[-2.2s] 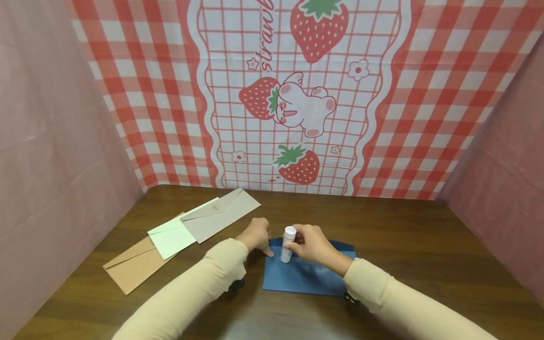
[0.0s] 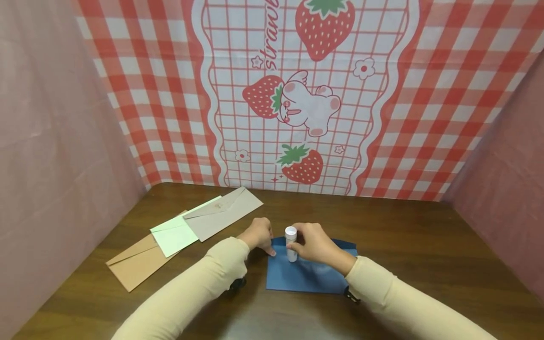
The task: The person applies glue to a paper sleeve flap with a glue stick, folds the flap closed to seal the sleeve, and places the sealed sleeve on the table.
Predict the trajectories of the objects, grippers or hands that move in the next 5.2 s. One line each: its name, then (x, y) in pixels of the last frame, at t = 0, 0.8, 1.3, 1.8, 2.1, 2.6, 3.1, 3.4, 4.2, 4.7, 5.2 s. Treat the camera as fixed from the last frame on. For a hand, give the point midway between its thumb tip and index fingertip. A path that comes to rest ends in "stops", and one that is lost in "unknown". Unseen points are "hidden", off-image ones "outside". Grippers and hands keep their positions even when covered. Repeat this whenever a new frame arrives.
white glue stick: (292, 244) (314, 247) (338, 248) (347, 229) (332, 216) (322, 250) (326, 248) (332, 251) (326, 254) (326, 251) (326, 257)
left hand: (279, 248) (279, 247) (279, 249) (280, 246) (290, 234) (294, 233) (309, 260) (309, 261) (313, 259) (297, 253) (297, 253)
right hand: (293, 241) (316, 243) (340, 245) (346, 221) (329, 210) (316, 244) (319, 244) (325, 245) (318, 249) stops

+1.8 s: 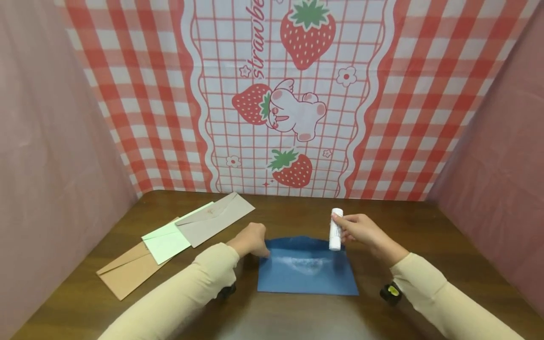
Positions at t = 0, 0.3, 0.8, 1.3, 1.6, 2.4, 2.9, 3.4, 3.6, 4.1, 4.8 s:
white glue stick: (336, 230) (321, 217) (313, 251) (316, 249) (323, 252) (316, 254) (316, 252) (317, 258) (316, 259) (327, 254) (337, 251)
left hand: (272, 249) (282, 237) (285, 235) (300, 261) (300, 262) (304, 260) (288, 255) (288, 255) (294, 255) (300, 260) (273, 258)
right hand: (335, 222) (318, 212) (307, 246) (310, 245) (315, 246) (308, 250) (309, 247) (310, 252) (310, 252) (322, 249) (330, 243)

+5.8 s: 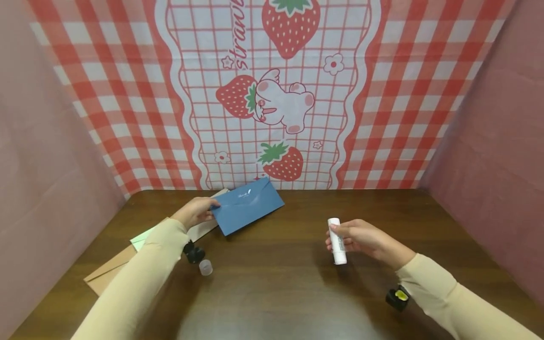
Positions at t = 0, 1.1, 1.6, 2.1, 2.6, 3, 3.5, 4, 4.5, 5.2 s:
white glue stick: (337, 241) (310, 229) (293, 228) (283, 231) (280, 234) (280, 234) (278, 245) (279, 234) (282, 241) (292, 242)
left hand: (228, 204) (261, 206) (293, 227) (286, 230) (281, 233) (280, 232) (279, 244) (280, 231) (288, 241) (223, 259)
right hand: (331, 232) (315, 218) (307, 224) (303, 233) (303, 243) (301, 242) (302, 248) (304, 246) (289, 245) (298, 246)

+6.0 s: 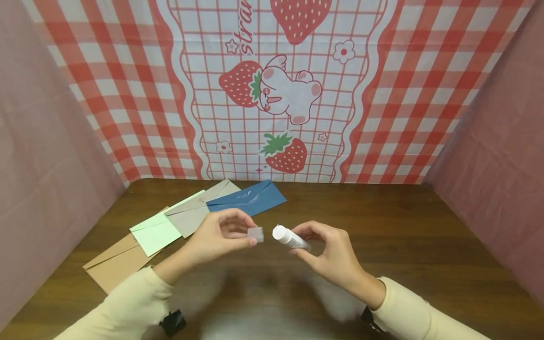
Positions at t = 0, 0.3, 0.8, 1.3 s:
white glue stick: (290, 238) (288, 239) (288, 243) (254, 235)
translucent glue stick cap: (256, 234) (264, 233) (266, 233) (249, 223)
left hand: (259, 235) (270, 233) (274, 233) (259, 223)

